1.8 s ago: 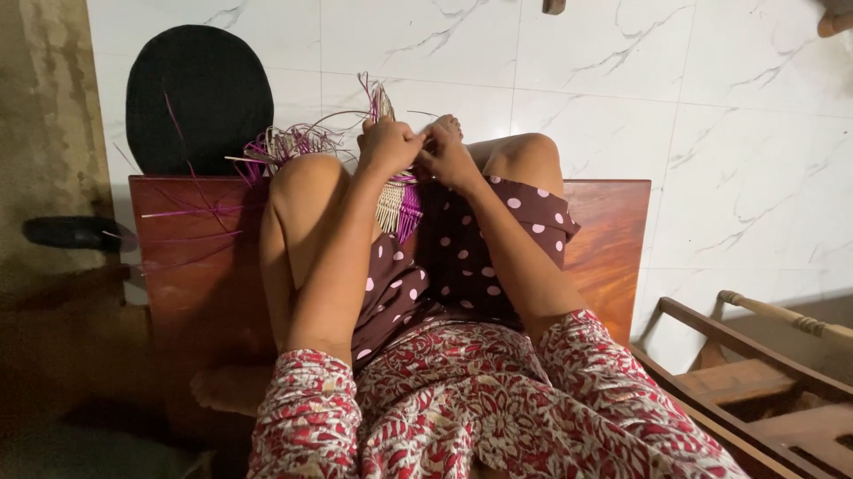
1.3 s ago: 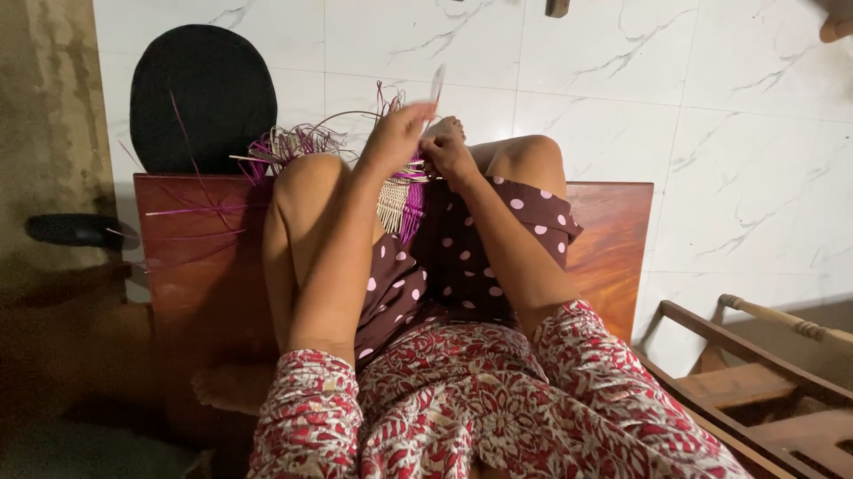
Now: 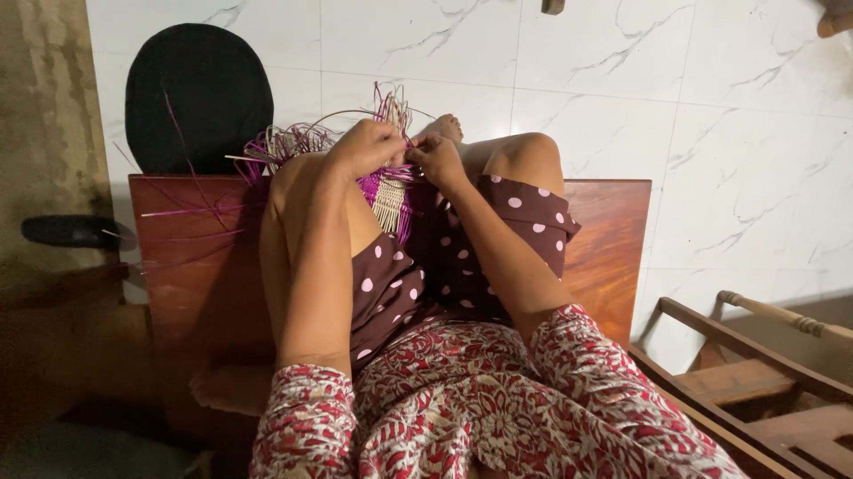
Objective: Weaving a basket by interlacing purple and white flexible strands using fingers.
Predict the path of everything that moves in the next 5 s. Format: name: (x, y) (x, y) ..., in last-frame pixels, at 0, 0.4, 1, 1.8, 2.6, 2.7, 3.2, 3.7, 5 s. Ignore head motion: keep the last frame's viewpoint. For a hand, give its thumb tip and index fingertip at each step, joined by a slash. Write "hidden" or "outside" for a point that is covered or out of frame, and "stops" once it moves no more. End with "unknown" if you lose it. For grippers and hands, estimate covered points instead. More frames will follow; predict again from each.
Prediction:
left hand: (405, 149)/(399, 161) (388, 151)/(387, 141) (388, 141)/(378, 147) (365, 142)/(363, 145) (358, 151)/(354, 147) (357, 151)/(351, 148) (348, 171)/(342, 155) (348, 166)/(344, 154) (248, 237)/(253, 237)
right hand: (407, 154)/(409, 150) (407, 153)/(411, 151) (406, 149)/(411, 148) (414, 150)/(416, 147) (430, 143)/(430, 143) (428, 142)/(429, 141) (420, 151)/(414, 143) stops

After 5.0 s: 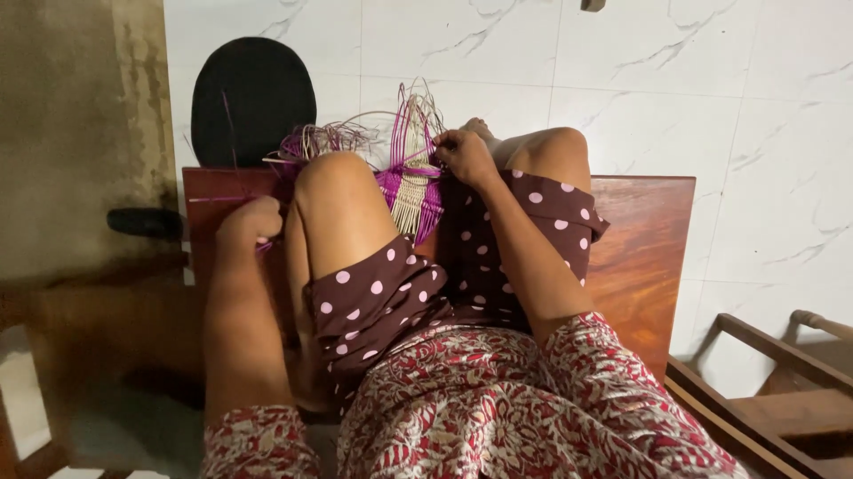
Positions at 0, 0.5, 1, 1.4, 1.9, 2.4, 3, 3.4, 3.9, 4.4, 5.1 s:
left hand: (272, 225)/(279, 226) (274, 216)/(282, 213) (280, 224)/(285, 229) (293, 167)/(292, 178) (411, 153)/(399, 162) (382, 140)/(379, 152) (425, 151)/(416, 154) (411, 82)/(410, 90) (380, 179)/(376, 159) (386, 176)/(384, 165) (391, 179)/(389, 165)

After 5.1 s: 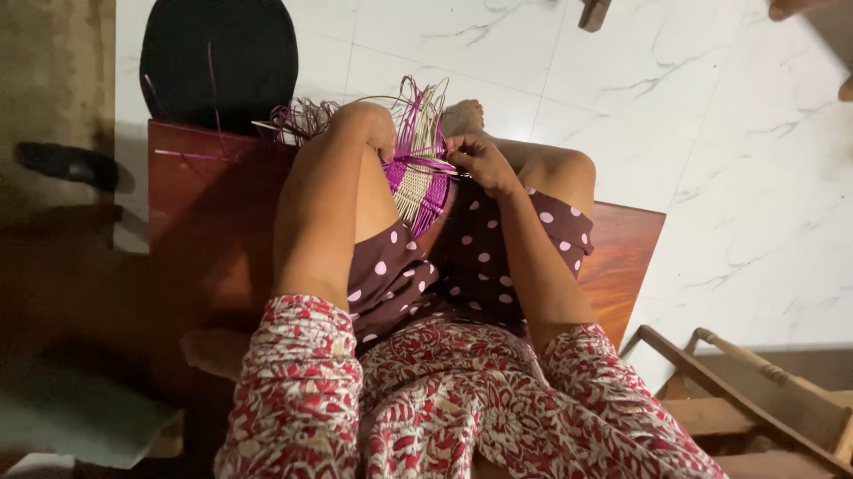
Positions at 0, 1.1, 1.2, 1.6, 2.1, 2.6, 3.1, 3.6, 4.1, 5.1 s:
left hand: (389, 166)/(386, 149) (382, 161)/(370, 149) (381, 161)/(372, 149) (381, 162)/(373, 151) (381, 162)/(369, 148) (382, 163)/(373, 152) (380, 154)/(373, 143) (376, 148)/(370, 138) (380, 152)/(373, 140) (373, 144)/(370, 139)
right hand: (441, 154)/(442, 146) (407, 190)/(442, 143) (423, 182)/(450, 142) (469, 148)/(466, 142) (458, 153)/(462, 152) (421, 166)/(425, 147) (388, 158)/(398, 150) (379, 117)/(391, 137) (383, 167)/(386, 160) (386, 121)/(391, 134)

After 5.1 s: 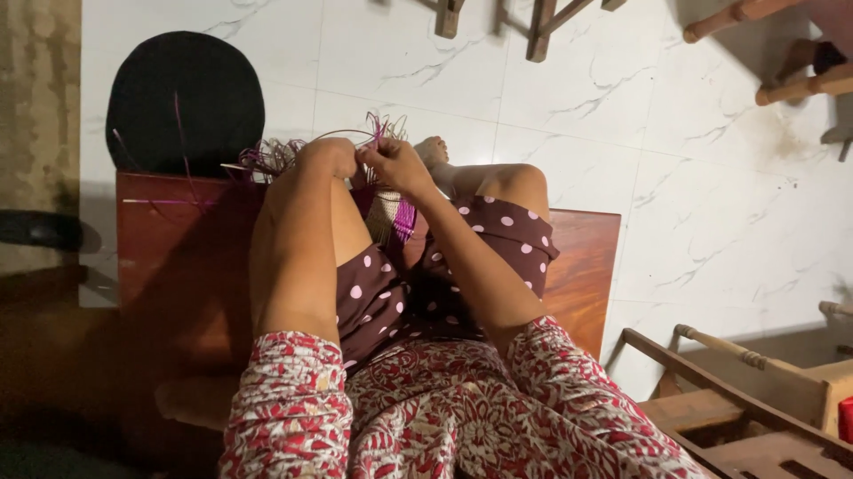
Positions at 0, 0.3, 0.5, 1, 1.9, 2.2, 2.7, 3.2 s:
purple and white partly woven basket: (391, 204) (385, 207) (385, 209) (385, 221) (389, 216) (382, 218) (386, 207) (384, 215)
left hand: (347, 176)/(344, 172) (357, 184)/(351, 174) (356, 184)/(350, 174) (362, 182)/(350, 176) (356, 178)/(357, 177) (360, 178)/(356, 173) (362, 181)/(359, 175) (367, 181)/(360, 171)
right hand: (357, 153)/(363, 165) (360, 172)/(375, 176) (365, 169)/(374, 173) (360, 191)/(371, 183) (356, 190)/(371, 202) (367, 191)/(379, 187) (375, 175)/(387, 176) (369, 190)/(382, 183)

